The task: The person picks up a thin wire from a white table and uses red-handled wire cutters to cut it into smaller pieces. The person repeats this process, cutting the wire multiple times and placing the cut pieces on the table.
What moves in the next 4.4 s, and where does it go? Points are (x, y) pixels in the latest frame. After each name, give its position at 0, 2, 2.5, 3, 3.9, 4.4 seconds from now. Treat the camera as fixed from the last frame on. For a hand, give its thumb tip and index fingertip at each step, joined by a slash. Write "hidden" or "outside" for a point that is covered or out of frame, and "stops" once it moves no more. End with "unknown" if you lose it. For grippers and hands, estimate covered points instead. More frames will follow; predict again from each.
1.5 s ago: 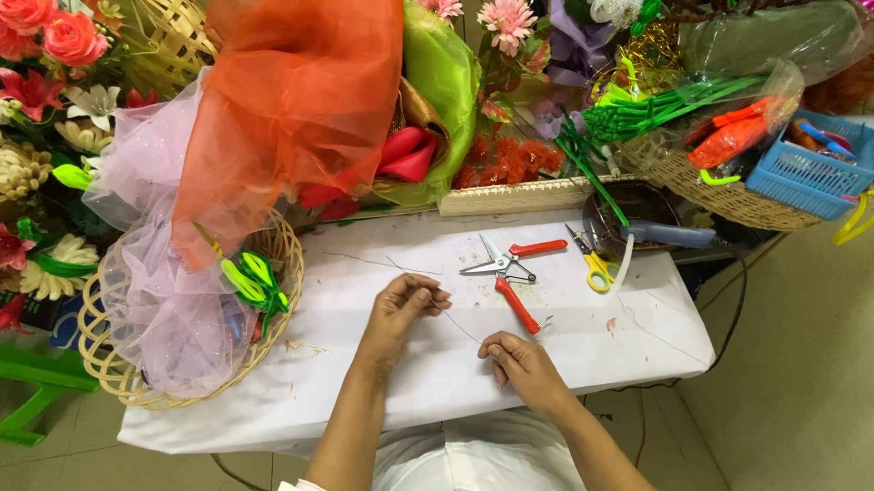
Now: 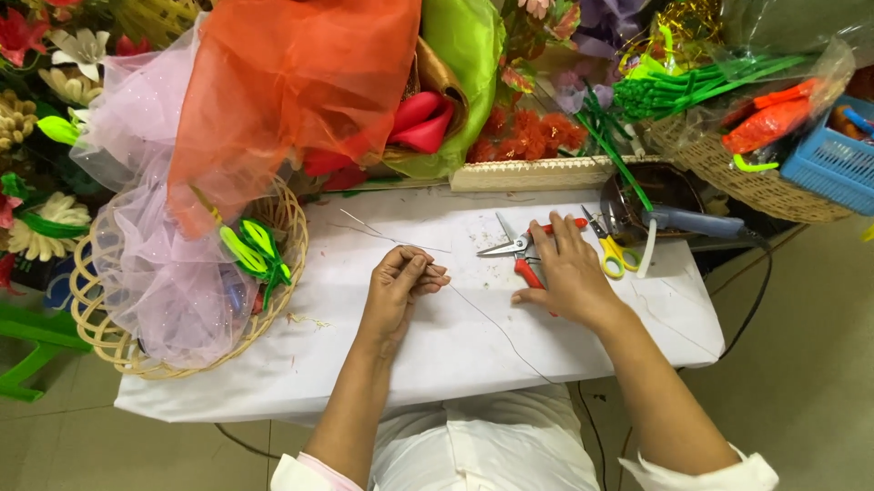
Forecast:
long thin wire: (500, 329) (437, 328) hidden hidden (483, 307) hidden
left hand: (422, 256)/(429, 261) (383, 258)/(388, 263) (374, 261)/(380, 264) (368, 262)/(374, 267) (395, 257)/(398, 265) (446, 272)/(451, 277)

